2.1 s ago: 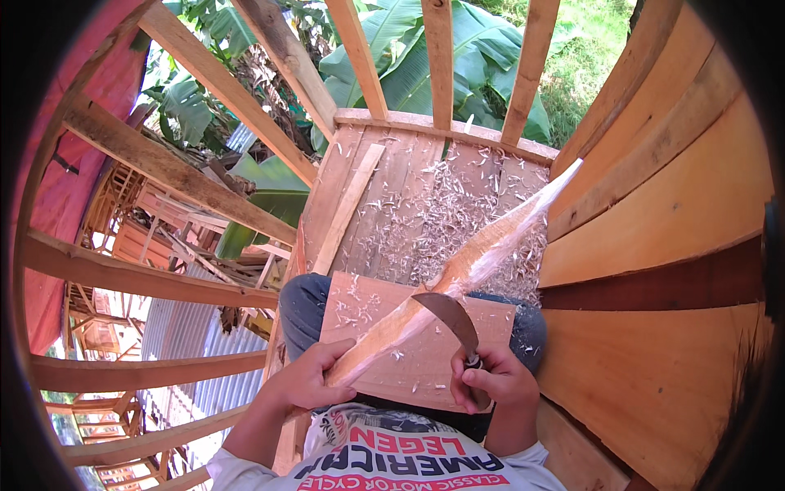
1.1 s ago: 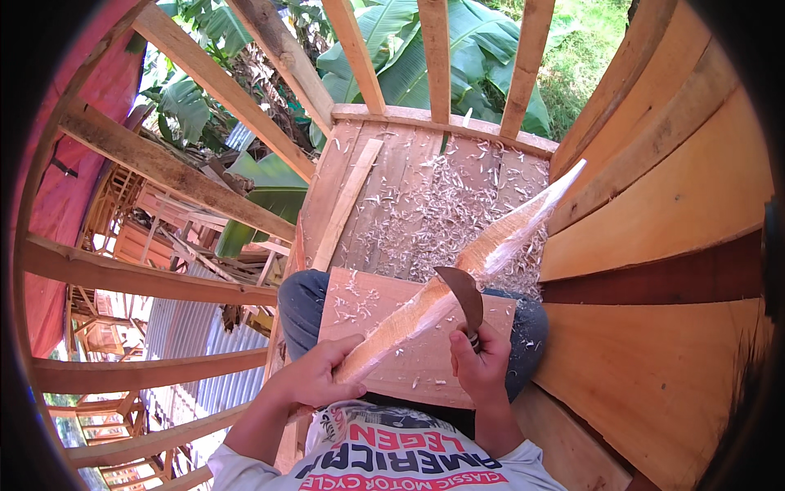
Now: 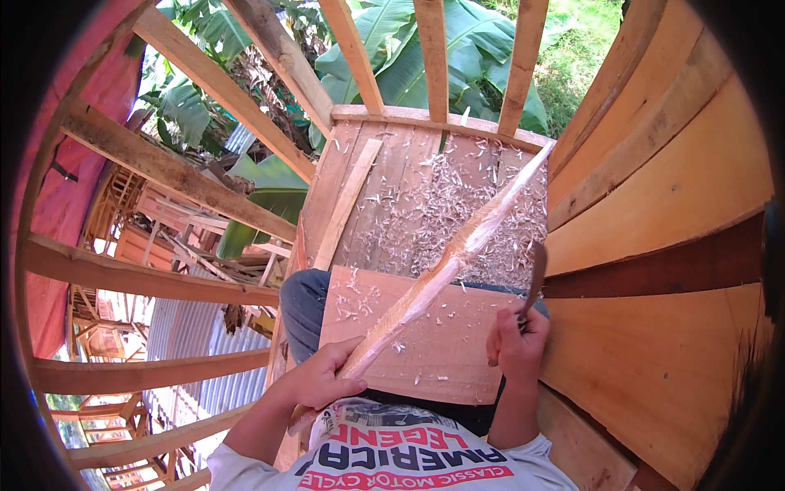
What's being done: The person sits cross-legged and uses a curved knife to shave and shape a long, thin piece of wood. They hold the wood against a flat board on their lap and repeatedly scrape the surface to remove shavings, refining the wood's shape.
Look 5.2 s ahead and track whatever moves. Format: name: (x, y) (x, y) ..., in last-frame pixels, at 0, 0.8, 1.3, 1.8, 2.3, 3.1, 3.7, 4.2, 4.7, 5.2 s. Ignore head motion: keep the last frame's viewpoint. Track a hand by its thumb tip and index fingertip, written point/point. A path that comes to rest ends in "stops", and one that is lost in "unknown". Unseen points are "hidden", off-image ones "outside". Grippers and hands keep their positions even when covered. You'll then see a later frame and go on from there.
long pointed piece of wood: (449, 264) (465, 274) (458, 254) (461, 263) (458, 265) (417, 305) (400, 318) stops
curved knife: (535, 285) (464, 323) (574, 287) (473, 315) (456, 317) (428, 341) (416, 346) (414, 338) (404, 353) (420, 333)
left hand: (369, 387)/(374, 359) (372, 391)/(381, 357) (374, 387)/(384, 362) (381, 371)/(368, 333) (367, 362)/(355, 324) (359, 384)/(347, 360) (348, 399)/(333, 379) (348, 408)/(336, 384) (350, 410)/(337, 388) (353, 410)/(340, 390)
right hand: (500, 309)/(498, 321) (452, 343)/(463, 354) (533, 291)/(529, 314) (446, 335)/(449, 345) (439, 333)/(445, 344) (421, 348)/(449, 365) (409, 353)/(446, 367) (405, 348)/(446, 362) (396, 358)/(441, 367) (408, 348)/(451, 360)

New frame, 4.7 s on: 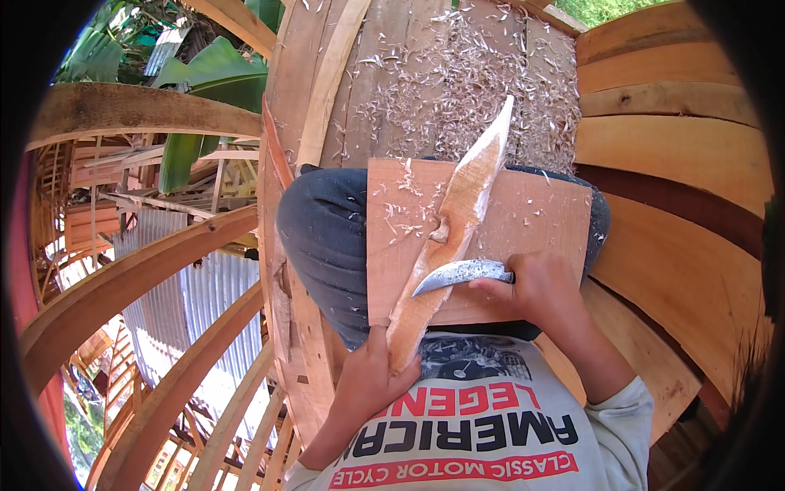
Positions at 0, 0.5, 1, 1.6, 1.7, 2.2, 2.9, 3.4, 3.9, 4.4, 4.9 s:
curved knife: (476, 270) (493, 242) (484, 261) (488, 258) (492, 249) (469, 277) (489, 239) (493, 241) (478, 278) (495, 240) (482, 258)
right hand: (476, 283)/(519, 281) (489, 267)/(531, 271) (486, 271)/(530, 270) (489, 270)/(529, 267) (499, 257)/(540, 253) (476, 283)/(518, 280) (492, 251)/(530, 257) (495, 258)/(535, 262) (479, 292)/(524, 285) (494, 262)/(537, 265) (486, 268)/(531, 259)

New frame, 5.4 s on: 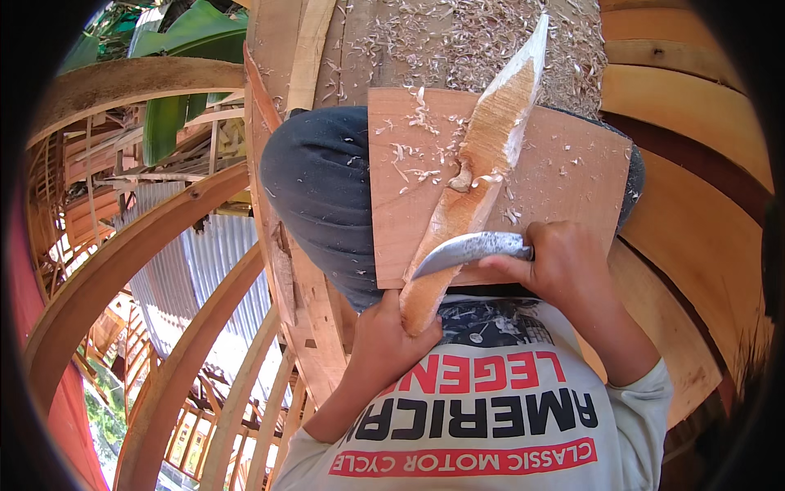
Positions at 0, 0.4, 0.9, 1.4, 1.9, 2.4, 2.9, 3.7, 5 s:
long pointed piece of wood: (475, 180) (479, 181) (482, 179) (465, 165) (456, 167) (449, 171) (454, 165) (625, 77) (641, 24)
curved knife: (485, 244) (486, 241) (506, 203) (508, 202) (505, 212) (605, 155) (660, 143) (661, 143) (649, 156)
left hand: (437, 320)/(407, 291) (438, 320)/(407, 291) (441, 321)/(408, 305) (429, 322)/(406, 300) (424, 319)/(402, 298) (427, 320)/(405, 298) (423, 316)/(399, 290) (538, 248)/(492, 194) (597, 260)/(555, 236)
right hand: (496, 245)/(548, 237) (501, 235)/(555, 230) (506, 230)/(552, 223) (529, 262)/(526, 264) (539, 253)/(532, 262) (566, 207)/(569, 215) (612, 185)/(601, 187) (651, 212)/(623, 179) (634, 207)/(625, 175)

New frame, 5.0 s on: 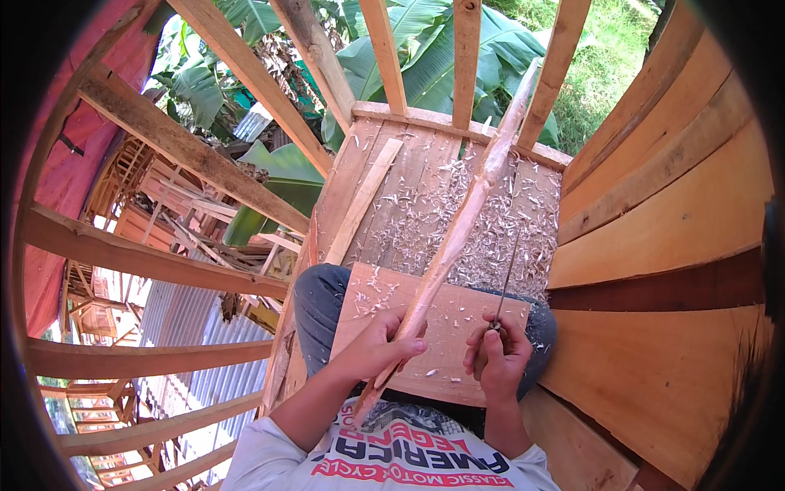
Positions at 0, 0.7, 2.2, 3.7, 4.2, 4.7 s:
long pointed piece of wood: (467, 216) (473, 221) (525, 281) (510, 317) (496, 279) (511, 318)
curved knife: (503, 298) (517, 304) (497, 330) (552, 305) (448, 356) (537, 310)
left hand: (426, 345)/(413, 338) (417, 358)/(421, 347) (436, 406)/(444, 390) (418, 423)/(420, 407) (421, 403)/(428, 385) (428, 426)/(428, 408)
right hand: (487, 332)/(485, 314) (485, 336)/(485, 325) (485, 346)/(488, 345) (542, 325)/(541, 342) (442, 367)/(463, 361) (528, 326)/(530, 338)

